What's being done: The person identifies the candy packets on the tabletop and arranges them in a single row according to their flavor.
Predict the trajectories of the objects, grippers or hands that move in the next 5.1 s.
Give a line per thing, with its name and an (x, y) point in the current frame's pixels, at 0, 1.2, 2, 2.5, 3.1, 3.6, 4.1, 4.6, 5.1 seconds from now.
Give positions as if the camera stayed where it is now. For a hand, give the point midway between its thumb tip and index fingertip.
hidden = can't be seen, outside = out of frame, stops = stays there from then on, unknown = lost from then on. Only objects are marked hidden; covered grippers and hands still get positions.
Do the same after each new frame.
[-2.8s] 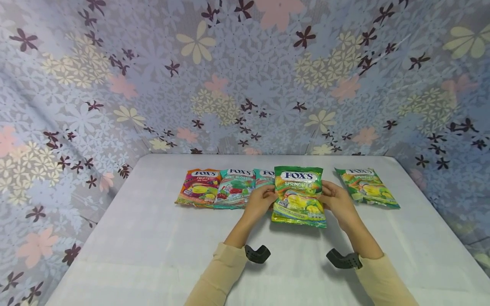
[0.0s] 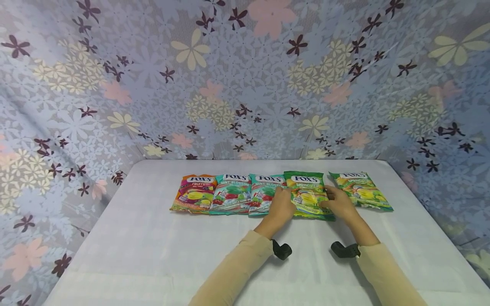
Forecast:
green Fox's Spring Tea candy packet: (308, 196) (296, 177) stops
green Fox's Spring Tea candy packet: (361, 190) (361, 190) (356, 193) (352, 197) (340, 199) (320, 199) (305, 199) (301, 200) (300, 200)
left hand: (296, 197) (318, 186) (340, 196) (336, 198) (323, 198) (305, 197) (292, 199) (287, 200) (287, 201)
right hand: (325, 193) (383, 180) (377, 195) unknown

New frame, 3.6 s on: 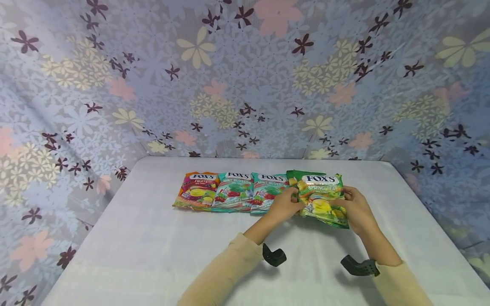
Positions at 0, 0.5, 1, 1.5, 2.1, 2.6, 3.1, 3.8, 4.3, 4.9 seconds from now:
green Fox's Spring Tea candy packet: (322, 199) (307, 199) (303, 199) (303, 199) (304, 199) (313, 200) (326, 198) (340, 195) (349, 197) (349, 199)
left hand: (308, 197) (294, 198) (290, 200) (289, 200) (292, 202) (301, 202) (313, 198) (328, 193) (339, 198) (343, 204)
right hand: (339, 191) (325, 192) (320, 192) (320, 193) (322, 192) (329, 193) (344, 191) (360, 191) (369, 193) (369, 195)

